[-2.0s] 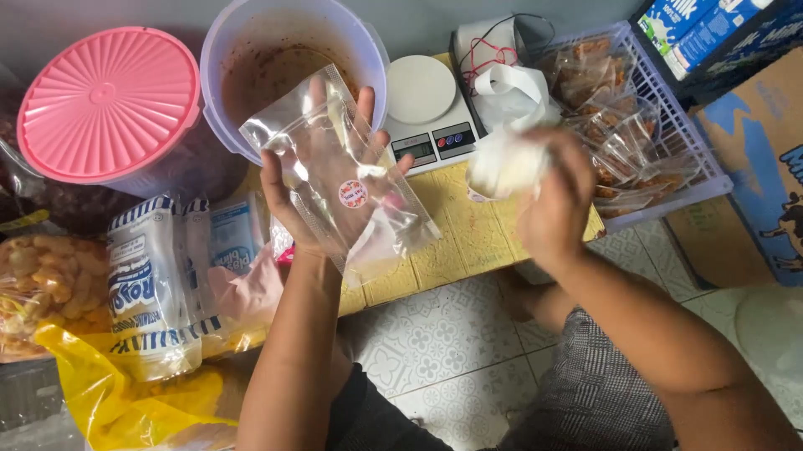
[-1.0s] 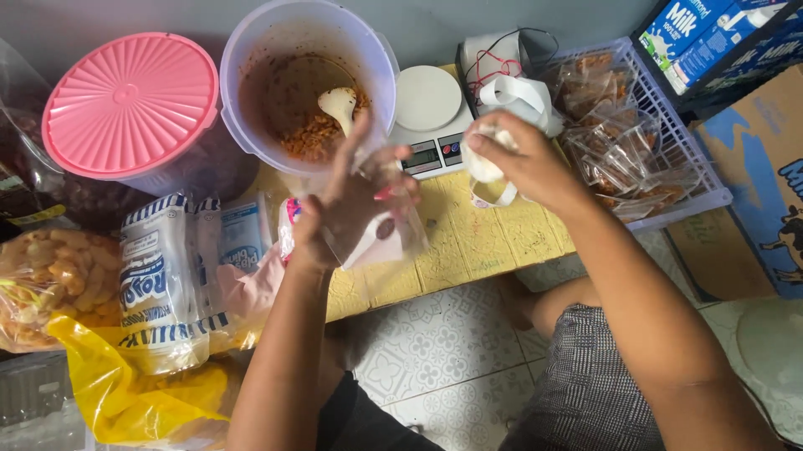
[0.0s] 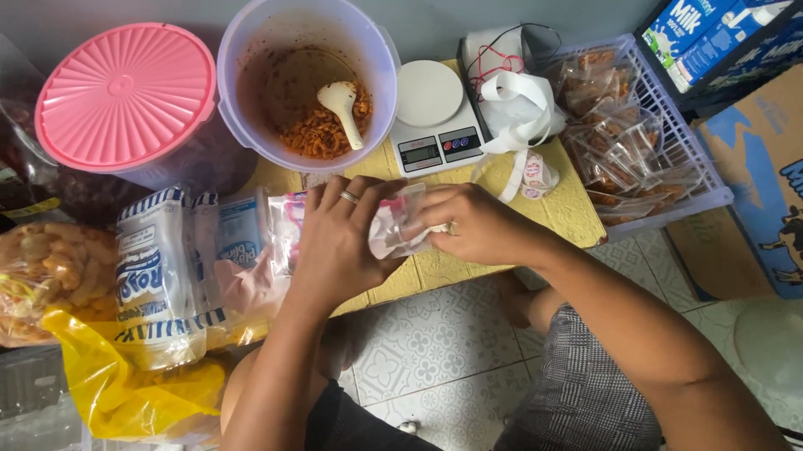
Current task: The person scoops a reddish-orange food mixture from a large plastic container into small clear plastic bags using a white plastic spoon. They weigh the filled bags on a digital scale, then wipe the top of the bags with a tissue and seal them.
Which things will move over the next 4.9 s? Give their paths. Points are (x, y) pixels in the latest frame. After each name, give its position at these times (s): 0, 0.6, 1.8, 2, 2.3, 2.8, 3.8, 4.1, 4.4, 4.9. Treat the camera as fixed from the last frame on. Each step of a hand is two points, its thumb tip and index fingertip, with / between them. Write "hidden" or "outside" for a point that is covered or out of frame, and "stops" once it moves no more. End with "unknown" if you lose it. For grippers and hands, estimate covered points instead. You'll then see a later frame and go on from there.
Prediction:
small clear plastic bag with round sticker: (370, 225) (386, 217) (378, 229) (385, 210) (389, 224) (366, 225) (377, 265) (378, 268) (411, 251) (421, 247)
crumpled white tissue: (433, 229) (457, 205) (427, 244) (448, 238) (454, 247) (462, 262) (455, 272) (524, 270) (619, 267) (507, 286)
left hand: (405, 259)/(402, 186) (403, 199)/(420, 168) (402, 201)/(354, 159) (432, 259)/(269, 149) (408, 271)/(321, 182) (330, 243)/(285, 191) (347, 376)/(283, 172) (452, 316)/(350, 205) (477, 273)/(425, 188) (474, 264)/(438, 190)
right hand: (427, 233)/(405, 236) (447, 211)/(428, 205) (444, 256)/(427, 229) (461, 236)/(445, 241) (465, 243)/(456, 246) (470, 301)/(452, 218) (476, 270)/(449, 236) (450, 258)/(456, 252) (570, 235)/(642, 238) (514, 278)/(520, 286)

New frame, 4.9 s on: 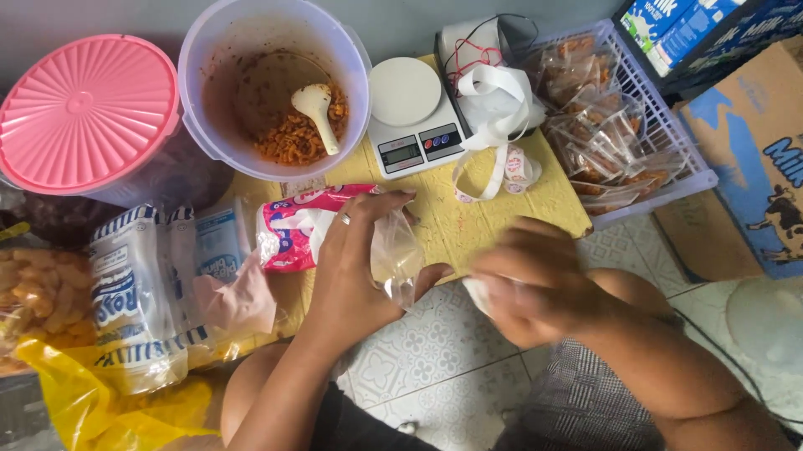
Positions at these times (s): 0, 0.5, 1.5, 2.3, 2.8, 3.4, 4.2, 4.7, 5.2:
small clear plastic bag with round sticker: (391, 257) (316, 233) (378, 236) (372, 237) (371, 233) (338, 250) (245, 239) (255, 249) (254, 241)
crumpled white tissue: hidden (535, 173) (454, 233) (406, 250) (423, 252) (398, 262) (327, 212) stops
white plastic spoon: (316, 111) (316, 111) (316, 111) (316, 111) (316, 111) (316, 111) (308, 100) (310, 75) (305, 117)
left hand: (447, 271)/(406, 198) (239, 200)/(267, 161) (434, 257)/(401, 167) (411, 257)/(399, 175) (411, 243)/(390, 177) (373, 271)/(354, 217) (210, 190)/(259, 158) (255, 203)/(280, 177) (253, 192)/(278, 171)
right hand: (489, 284)/(490, 295) (514, 202)/(535, 166) (420, 238)/(426, 232) (407, 279)/(386, 251) (405, 262)/(412, 242) (429, 261)/(414, 261) (312, 147)/(322, 122) (331, 77)/(335, 67) (327, 116)/(328, 108)

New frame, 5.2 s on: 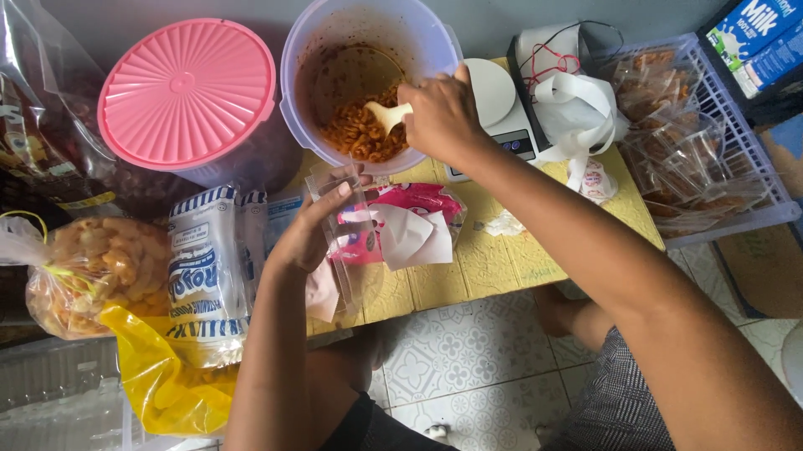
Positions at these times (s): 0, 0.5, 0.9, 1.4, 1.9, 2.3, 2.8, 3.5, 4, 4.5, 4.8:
small clear plastic bag with round sticker: (339, 236) (341, 238) (340, 205) (316, 140) (327, 125) (332, 120) (334, 120) (313, 165) (312, 174) (318, 176) (306, 165)
white plastic spoon: (391, 115) (383, 106) (408, 74) (413, 43) (408, 36) (406, 32) (399, 32) (403, 83) (366, 118) (369, 128) (377, 104)
left hand: (349, 188)/(363, 167) (352, 192)/(358, 166) (373, 197)/(355, 147) (382, 124)/(292, 101) (386, 102)/(297, 81) (388, 91)/(298, 77) (391, 90)/(297, 77) (348, 122)/(291, 121) (342, 138)/(296, 138) (363, 149)/(298, 134) (362, 158)/(287, 127)
right hand: (408, 116)/(409, 107) (410, 106)/(410, 104) (451, 85)/(449, 79) (467, 51)/(465, 40) (462, 32)/(457, 18) (456, 29)/(453, 14) (451, 29)/(443, 14) (429, 73)/(412, 59) (391, 114)/(388, 114) (392, 137)/(390, 132) (416, 124)/(410, 114)

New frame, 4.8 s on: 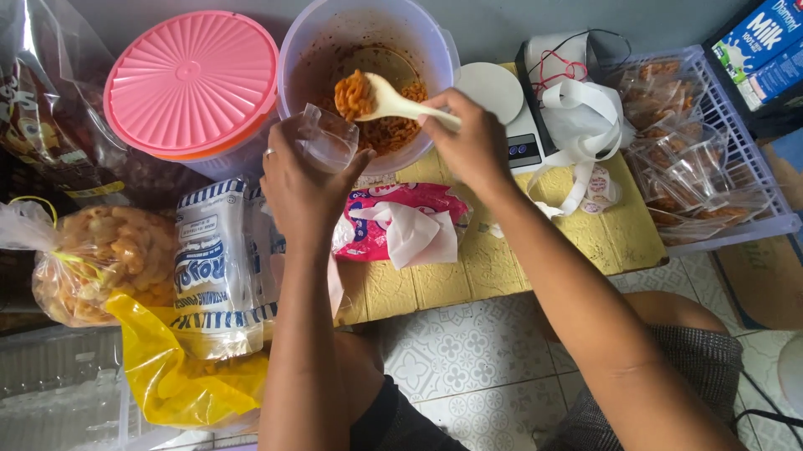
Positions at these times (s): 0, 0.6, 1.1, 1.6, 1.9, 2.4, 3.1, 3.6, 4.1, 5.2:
small clear plastic bag with round sticker: (316, 160) (314, 141) (326, 130) (328, 124) (304, 119) (297, 104) (306, 166) (302, 160) (308, 128) (323, 115)
white plastic spoon: (389, 103) (399, 81) (398, 76) (402, 54) (436, 29) (441, 63) (365, 117) (363, 87) (397, 41) (396, 24)
left hand: (372, 156)/(299, 123) (375, 127)/(292, 104) (386, 112)/(298, 97) (384, 105)/(298, 89) (327, 94)/(297, 39) (335, 56)/(257, 45) (334, 131)/(279, 125) (335, 135)/(276, 123) (354, 112)/(288, 92) (378, 92)/(298, 71)
right hand: (426, 124)/(420, 114) (446, 99)/(442, 88) (447, 92)/(445, 78) (454, 72)/(448, 59) (485, 58)/(482, 39) (473, 85)/(472, 69) (376, 123)/(376, 116) (390, 98)/(390, 94) (441, 62)/(440, 53) (439, 23)/(438, 11)

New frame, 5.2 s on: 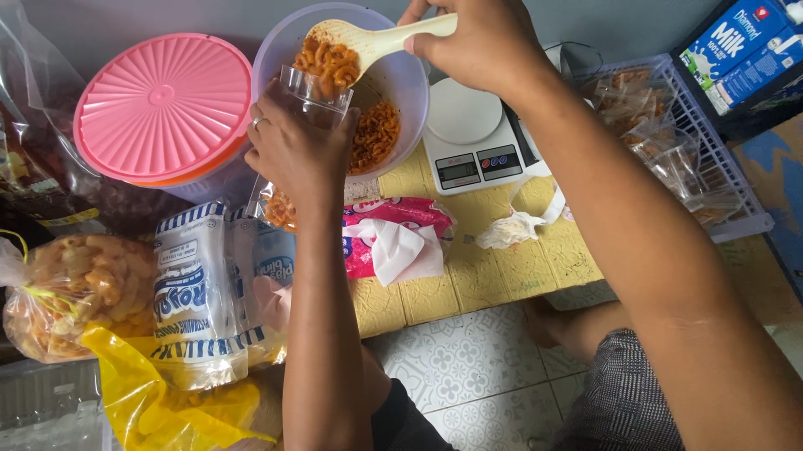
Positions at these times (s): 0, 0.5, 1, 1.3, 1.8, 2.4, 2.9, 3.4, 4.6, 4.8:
small clear plastic bag with round sticker: (301, 135) (300, 133) (272, 154) (237, 177) (263, 212) (285, 184) (282, 160) (272, 165) (304, 173) (311, 161)
white plastic spoon: (370, 45) (361, 41) (368, 21) (348, 77) (324, 109) (349, 131) (329, 126) (355, 139) (378, 88) (382, 87)
left hand: (356, 111)/(274, 92) (357, 111)/(276, 91) (301, 120)/(230, 93) (210, 168)/(176, 112) (274, 190)/(263, 141) (296, 150)/(261, 120) (307, 130)/(258, 101) (303, 132)/(248, 114) (352, 157)/(284, 138) (359, 143)/(291, 126)
right hand: (413, 43)/(411, 32) (405, 32)/(400, 19) (412, 33)/(408, 17) (377, 77)/(372, 68) (367, 106)/(343, 108) (372, 137)/(362, 129) (365, 148)/(354, 136) (370, 157)/(371, 147) (429, 109)/(422, 99) (433, 108)/(425, 96)

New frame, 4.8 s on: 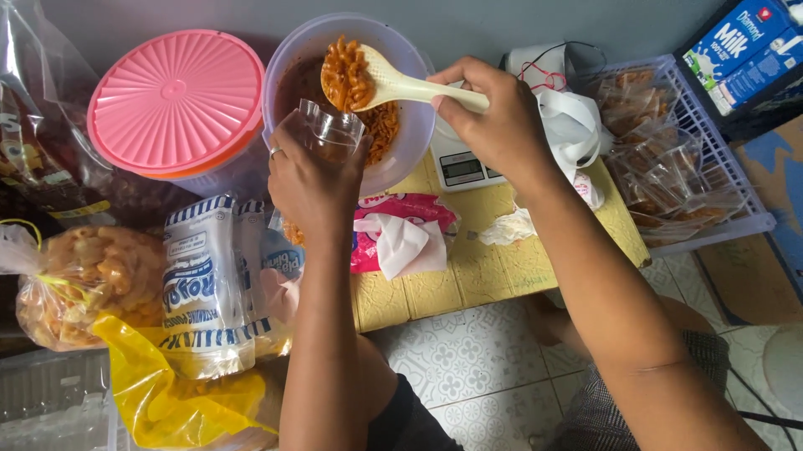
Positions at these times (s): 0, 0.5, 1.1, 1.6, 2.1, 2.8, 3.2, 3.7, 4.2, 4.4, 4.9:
small clear plastic bag with round sticker: (319, 157) (322, 147) (302, 159) (267, 202) (285, 190) (291, 172) (307, 148) (318, 136) (311, 150) (304, 168) (284, 183)
white plastic spoon: (389, 84) (389, 85) (398, 78) (386, 100) (359, 137) (368, 108) (385, 69) (386, 74) (396, 74) (384, 114) (355, 134)
left hand: (365, 139)/(299, 122) (374, 125)/(303, 112) (333, 136)/(261, 111) (283, 178)/(242, 143) (318, 162)/(271, 140) (339, 162)/(270, 138) (354, 136)/(287, 117) (365, 121)/(301, 101) (342, 130)/(291, 113) (337, 144)/(284, 127) (319, 147)/(268, 141)
right hand: (439, 105)/(431, 93) (440, 102)/(430, 87) (443, 96)/(436, 82) (410, 136)/(403, 110) (371, 152)/(373, 144) (398, 127)/(397, 115) (434, 91)/(429, 78) (442, 90)/(432, 73) (435, 99)/(428, 82) (414, 126)/(406, 116) (367, 145)/(366, 137)

